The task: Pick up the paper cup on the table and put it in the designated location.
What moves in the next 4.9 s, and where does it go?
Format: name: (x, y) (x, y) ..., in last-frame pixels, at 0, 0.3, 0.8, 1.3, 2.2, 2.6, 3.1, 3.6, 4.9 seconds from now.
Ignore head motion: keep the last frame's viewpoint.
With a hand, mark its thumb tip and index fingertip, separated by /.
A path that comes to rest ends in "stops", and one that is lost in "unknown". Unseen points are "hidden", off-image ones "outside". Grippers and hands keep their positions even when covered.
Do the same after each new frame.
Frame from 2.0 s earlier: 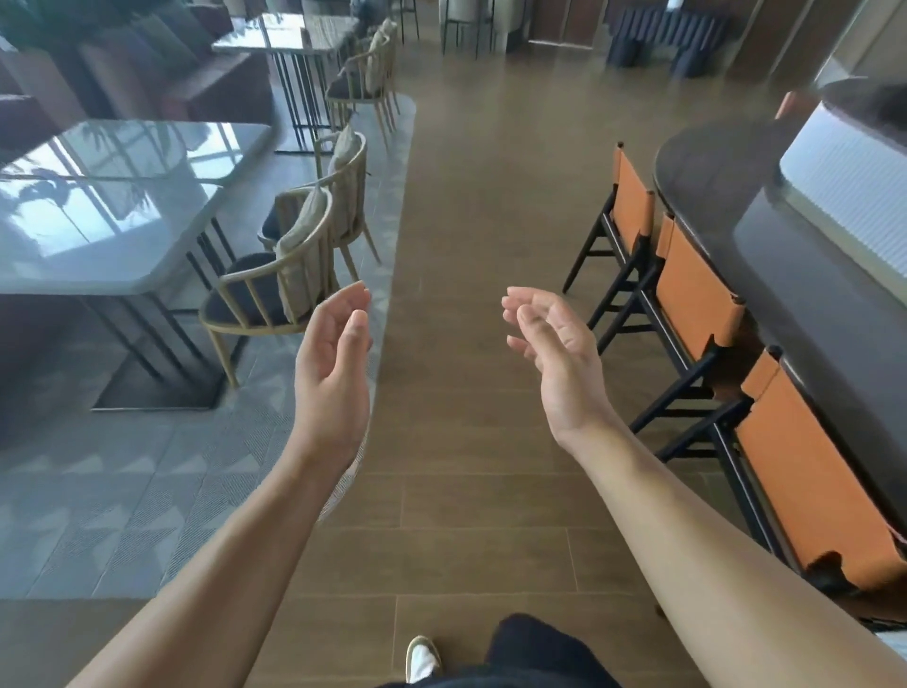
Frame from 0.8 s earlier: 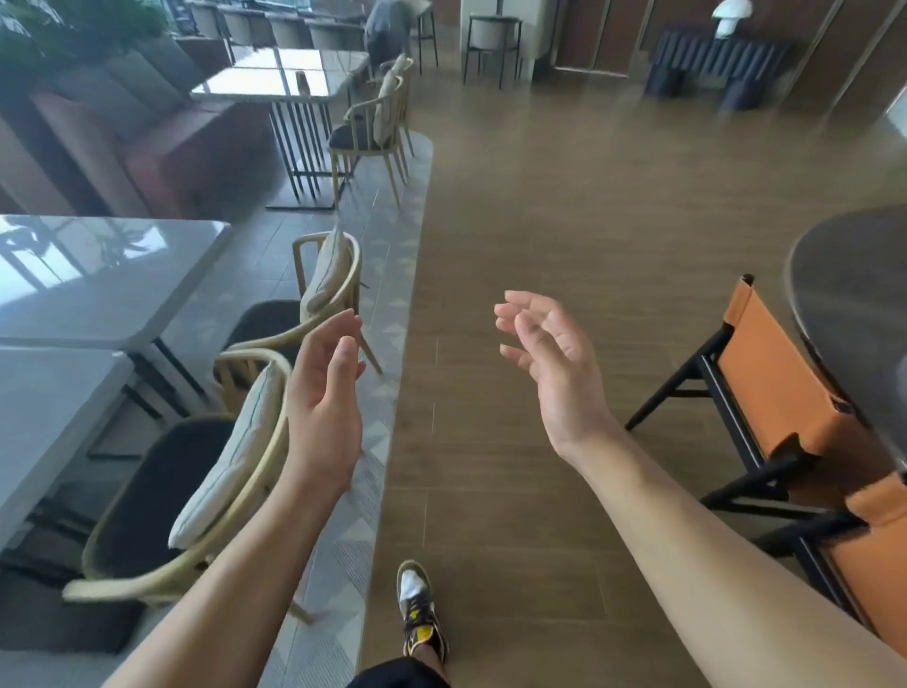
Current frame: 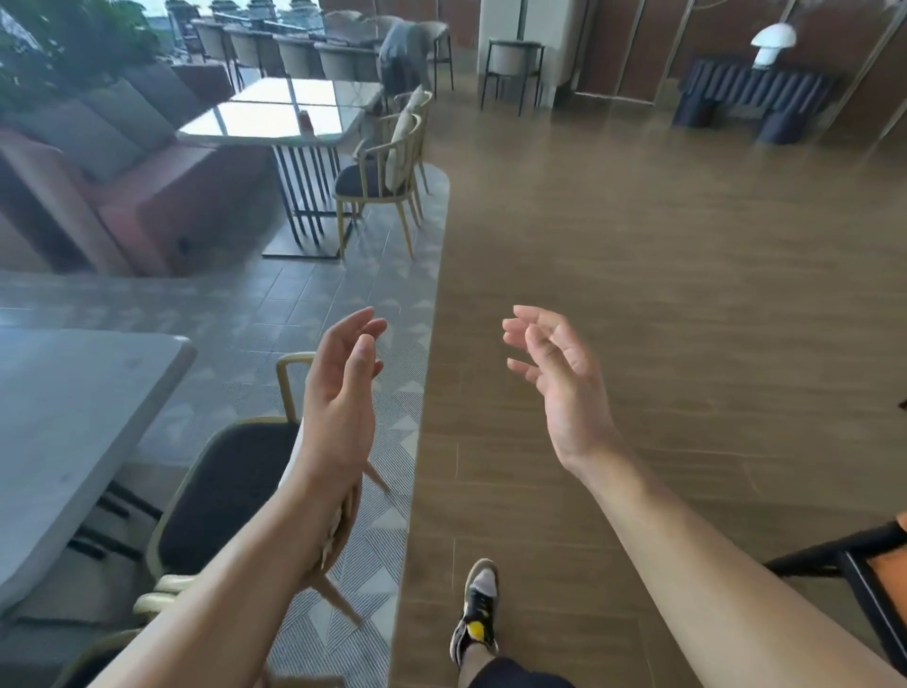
red paper cup: (305, 122) (305, 122) (305, 122) (305, 122) (305, 122) (305, 122) (305, 122) (305, 122) (320, 89)
left hand: (364, 334)/(376, 310) (404, 203)/(408, 193) (404, 136)/(409, 130) (357, 87)/(360, 88) (313, 48)/(312, 51) (283, 46)/(283, 51) (273, 53)/(272, 56) (277, 72)/(273, 76) (340, 62)/(333, 70)
right hand: (530, 326)/(512, 313) (520, 189)/(507, 186) (483, 121)/(475, 125) (410, 76)/(406, 80) (350, 46)/(344, 48) (320, 47)/(317, 50) (300, 65)/(301, 64) (305, 119)/(305, 111) (324, 84)/(306, 81)

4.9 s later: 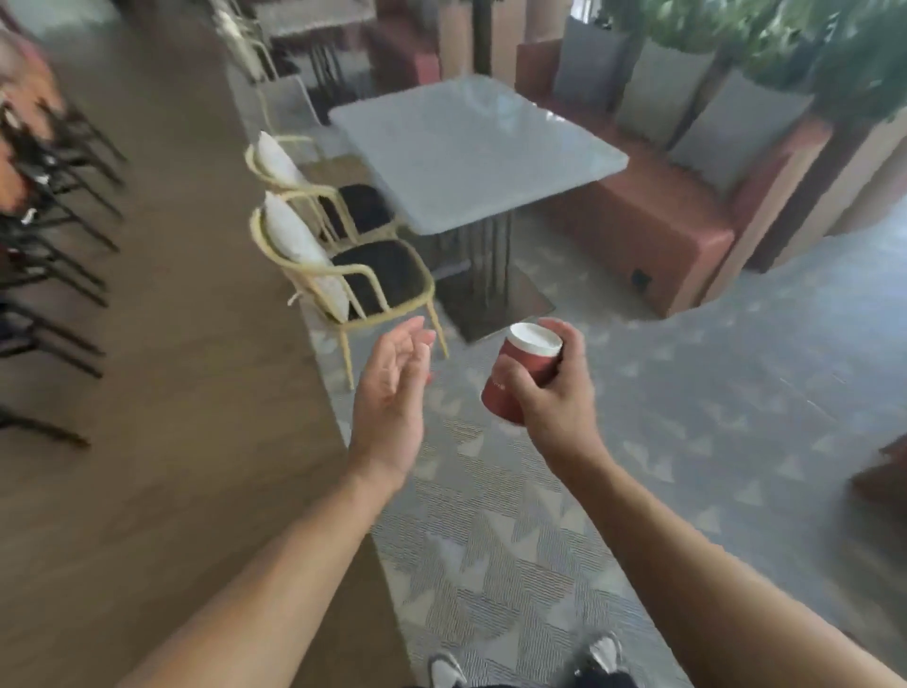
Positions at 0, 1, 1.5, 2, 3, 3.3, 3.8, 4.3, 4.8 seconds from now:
red paper cup: (520, 372) (42, 142) outside outside outside outside outside outside outside
left hand: (423, 338)/(427, 318) outside outside outside outside outside outside outside outside
right hand: (503, 364)/(534, 325) outside/(22, 93) outside outside outside outside outside outside outside

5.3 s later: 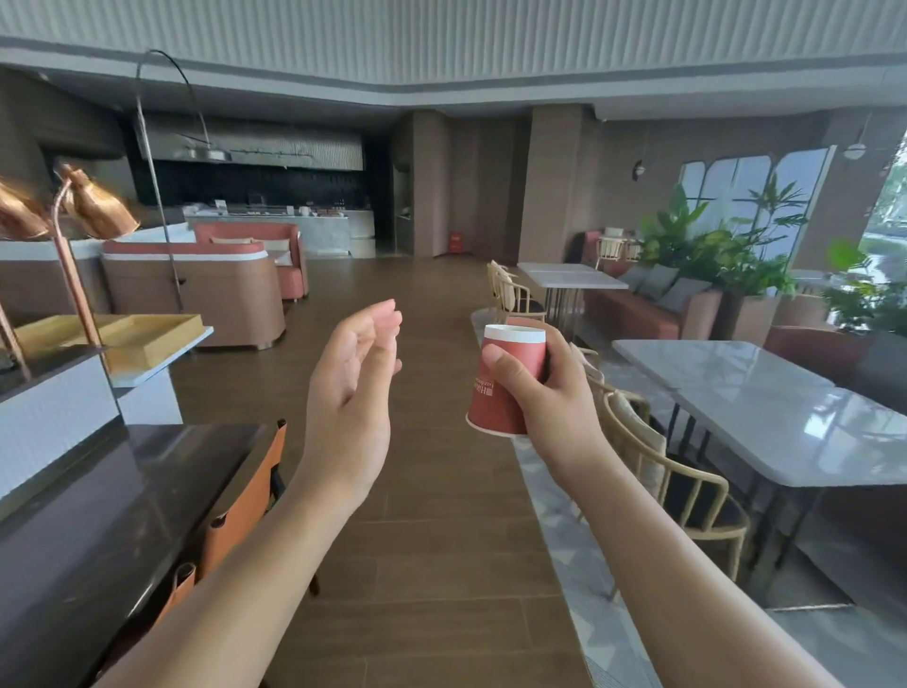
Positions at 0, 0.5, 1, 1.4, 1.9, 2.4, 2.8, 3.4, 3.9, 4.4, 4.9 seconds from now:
red paper cup: (506, 379) (469, 286) (423, 262) (404, 259) (378, 245) (332, 240) (296, 237) (240, 234) (171, 235) (110, 238) (48, 233)
left hand: (383, 330)/(397, 303) (410, 267)/(412, 257) (370, 252)/(372, 247) (360, 248)/(361, 245) (351, 239)/(349, 237) (307, 237)/(304, 235) (274, 234)/(270, 234) (222, 235)/(217, 234) (151, 234)/(146, 233) (94, 235)/(85, 236) (38, 234)/(29, 235)
right hand: (489, 350)/(505, 325) (460, 270)/(468, 261) (416, 251)/(424, 246) (398, 251)/(403, 246) (374, 239)/(377, 237) (328, 236)/(330, 234) (293, 233)/(294, 231) (237, 231)/(235, 228) (167, 231)/(163, 229) (108, 235)/(101, 232) (45, 231)/(36, 227)

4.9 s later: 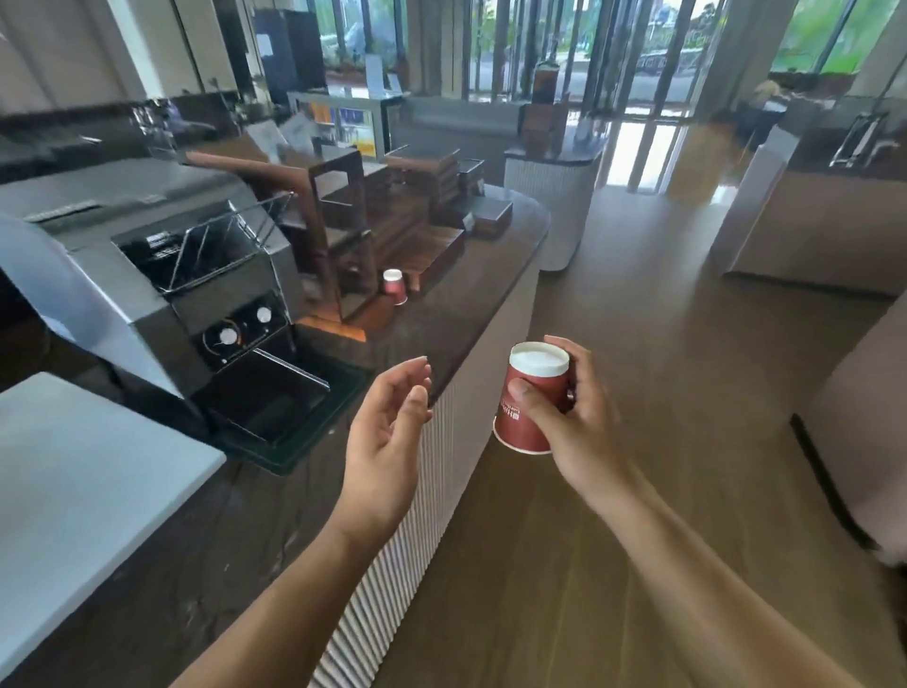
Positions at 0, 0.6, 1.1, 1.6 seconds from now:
red paper cup: (531, 397) (474, 247) (425, 239) (392, 257)
left hand: (415, 387)/(425, 363) (418, 256)/(420, 243) (402, 236)/(397, 233) (396, 237)/(386, 238)
right hand: (516, 385)/(541, 341) (468, 239)/(476, 225) (417, 240)/(424, 223) (388, 259)/(383, 239)

